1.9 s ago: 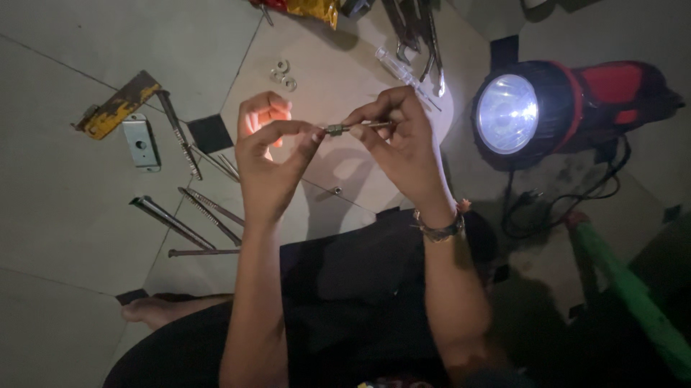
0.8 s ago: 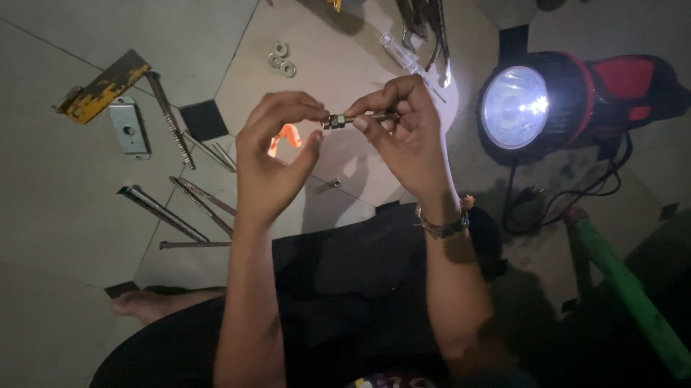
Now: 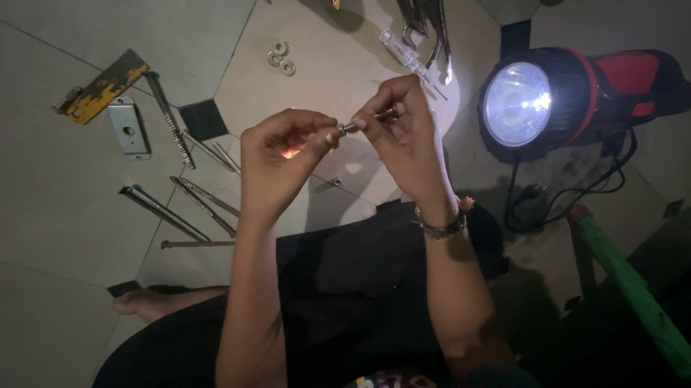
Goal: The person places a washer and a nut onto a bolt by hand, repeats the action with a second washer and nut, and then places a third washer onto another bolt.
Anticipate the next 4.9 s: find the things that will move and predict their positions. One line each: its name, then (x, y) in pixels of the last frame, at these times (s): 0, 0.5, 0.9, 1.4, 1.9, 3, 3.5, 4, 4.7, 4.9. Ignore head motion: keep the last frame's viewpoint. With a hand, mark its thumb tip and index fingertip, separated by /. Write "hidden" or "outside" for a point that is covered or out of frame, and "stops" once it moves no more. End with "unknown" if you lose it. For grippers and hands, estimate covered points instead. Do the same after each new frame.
thick steel bolt with nuts: (363, 122) (364, 120) (365, 121) (366, 118) (363, 123) (383, 105) (378, 114) (371, 121) (364, 123) (362, 122)
steel hex nut: (336, 181) (336, 181) (336, 181) (336, 181) (336, 181) hidden hidden (309, 131) (323, 123) (322, 121)
left hand: (335, 134)/(333, 122) (335, 131)/(336, 120) (329, 124)/(341, 118) (343, 128)/(342, 108) (324, 122)/(329, 122) (333, 181)/(337, 172) (335, 165)/(337, 165) (314, 138)/(305, 120) (313, 124)/(330, 107) (314, 123)/(330, 104)
right hand: (358, 118)/(377, 101) (361, 115)/(374, 104) (364, 115)/(376, 105) (361, 115)/(375, 104) (362, 116)/(376, 108) (392, 101)/(386, 80) (386, 116)/(380, 99) (376, 123)/(372, 111) (369, 123)/(364, 112) (368, 121)/(362, 109)

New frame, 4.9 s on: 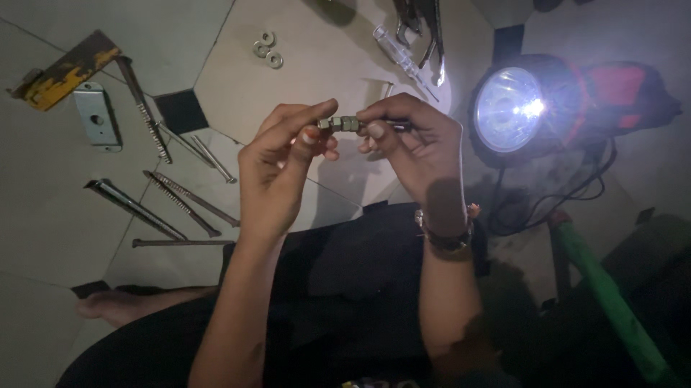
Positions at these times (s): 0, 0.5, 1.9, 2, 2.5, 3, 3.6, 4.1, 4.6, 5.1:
thick steel bolt with nuts: (365, 125) (364, 127) (360, 130) (360, 130) (359, 133) (361, 134) (364, 134) (375, 129) (374, 133) (375, 135)
steel hex nut: (324, 125) (323, 129) (320, 132) (319, 133) (321, 138) (326, 138) (335, 139) (349, 133) (348, 137) (344, 141)
left hand: (316, 127)/(332, 105) (325, 137)/(334, 105) (328, 155)/(310, 102) (313, 135)/(308, 111) (314, 137)/(308, 138) (314, 136)/(309, 137) (333, 154)/(327, 124) (346, 161)/(322, 110) (338, 153)/(334, 127) (336, 157)/(312, 105)
right hand: (372, 125)/(365, 111) (369, 126)/(363, 112) (367, 130)/(360, 117) (368, 130)/(359, 119) (366, 132)/(357, 122) (370, 133)/(363, 121) (377, 133)/(369, 120) (388, 130)/(382, 119) (388, 131)/(379, 121) (386, 133)/(382, 129)

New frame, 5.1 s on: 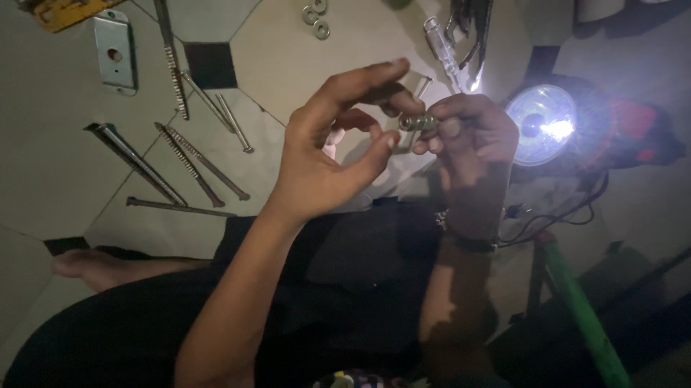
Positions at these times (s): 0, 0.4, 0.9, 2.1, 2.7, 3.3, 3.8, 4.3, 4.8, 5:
thick steel bolt with nuts: (430, 123) (428, 121) (448, 125) (434, 124) (437, 126) (438, 129) (435, 128) (439, 126) (431, 133) (424, 128)
steel hex nut: (406, 123) (407, 121) (438, 125) (410, 114) (408, 113) (408, 116) (404, 116) (405, 119) (404, 116) (398, 112)
left hand: (394, 138)/(393, 76) (423, 148)/(366, 43) (419, 141)/(404, 64) (403, 128)/(398, 88) (403, 128)/(396, 86) (400, 129)/(396, 90) (400, 130)/(397, 90) (399, 132)/(397, 89) (393, 126)/(399, 95) (395, 132)/(397, 95)
right hand: (446, 122)/(436, 118) (449, 120)/(442, 113) (461, 126)/(452, 113) (456, 121)/(446, 108) (441, 129)/(464, 98) (422, 133)/(458, 107) (437, 132)/(458, 105) (457, 138)/(443, 119) (420, 138)/(416, 128) (417, 130)/(413, 122)

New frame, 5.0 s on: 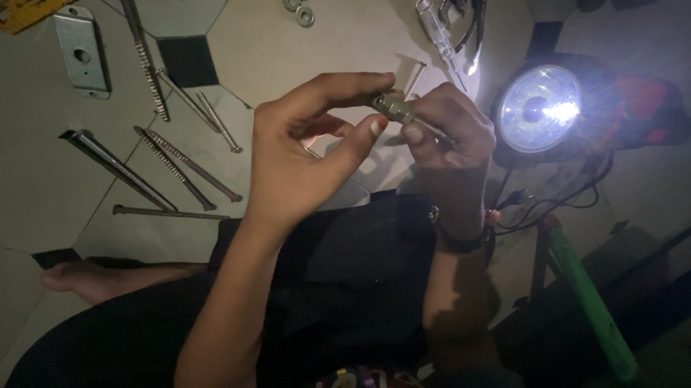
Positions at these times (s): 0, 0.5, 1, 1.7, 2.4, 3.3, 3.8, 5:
thick steel bolt with nuts: (412, 117) (406, 119) (393, 125) (412, 143) (406, 133) (405, 133) (399, 122) (341, 91)
steel hex nut: (383, 101) (390, 111) (391, 124) (420, 149) (409, 134) (402, 134) (392, 119) hidden
left hand: (380, 124)/(381, 83) (399, 143)/(408, 102) (389, 151)/(386, 122) (411, 162)/(394, 139) (401, 151)/(384, 129) (396, 154)/(398, 116) (401, 147)/(392, 118) (334, 91)/(332, 71)
right hand: (405, 119)/(401, 109) (418, 121)/(407, 125) (381, 140)/(376, 127) (394, 122)/(422, 120) (392, 135)/(396, 114) (405, 130)/(412, 116) (404, 125)/(422, 112) (345, 109)/(348, 93)

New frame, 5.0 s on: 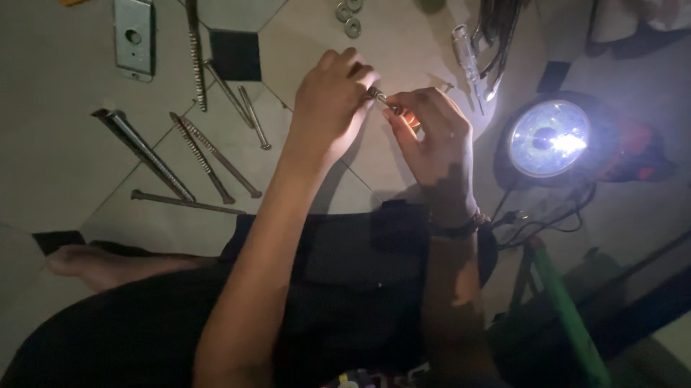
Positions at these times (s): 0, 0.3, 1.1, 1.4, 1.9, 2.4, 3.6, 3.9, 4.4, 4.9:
thick steel bolt with nuts: (382, 99) (381, 94) (375, 94) (377, 84) (389, 82) (397, 95) (395, 95) (392, 95) (394, 96) (395, 90)
long thin silver bolt: (446, 88) (446, 88) (446, 88) (442, 89) (435, 89) (429, 90) (401, 104) (399, 103) (390, 89) (378, 71)
left hand: (371, 99)/(373, 80) (373, 97)/(371, 87) (370, 96)/(375, 84) (354, 99)/(357, 65) (389, 113)/(384, 75) (396, 111)/(399, 89) (395, 105)/(397, 93) (394, 107)/(398, 92) (396, 120)/(405, 84) (395, 89)/(402, 82)
right hand: (387, 115)/(394, 100) (387, 122)/(393, 86) (469, 101)/(466, 90) (459, 90)/(450, 80) (464, 76)/(475, 55) (423, 99)/(426, 82) (410, 109)/(401, 93) (406, 111)/(400, 92) (418, 107)/(420, 78) (407, 110)/(405, 71)

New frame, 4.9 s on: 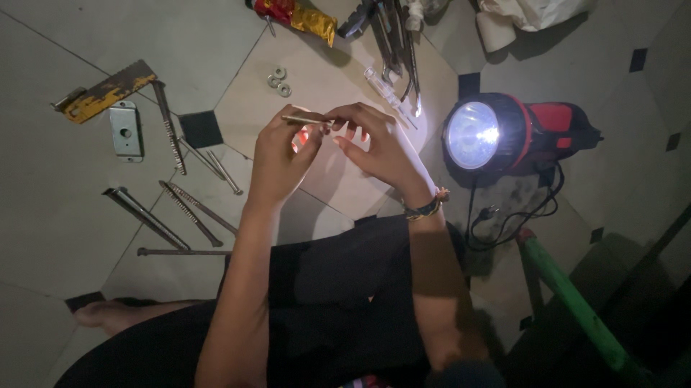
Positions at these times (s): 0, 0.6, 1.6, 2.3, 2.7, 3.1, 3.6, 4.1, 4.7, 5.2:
thick steel bolt with nuts: (321, 129) (323, 131) (331, 137) (332, 140) (335, 139) (334, 137) (331, 140) (331, 140) (333, 143) (332, 146)
long thin silver bolt: (304, 120) (305, 118) (330, 143) (332, 147) (336, 149) (334, 145) (334, 150) (334, 149) (328, 166) (351, 184)
left hand: (320, 129)/(325, 123) (322, 130)/(318, 122) (325, 147)/(329, 132) (329, 145)/(330, 130) (333, 145)/(334, 130) (333, 144)/(333, 129) (332, 147)/(331, 134) (334, 150)/(331, 135) (339, 149)/(333, 138) (335, 156)/(332, 134)
right hand: (340, 143)/(329, 116) (329, 147)/(328, 119) (332, 143)/(330, 128) (335, 142)/(332, 130) (340, 141)/(333, 133) (335, 145)/(330, 132) (337, 144)/(326, 129) (335, 143)/(325, 118) (335, 145)/(324, 121) (341, 161)/(349, 154)

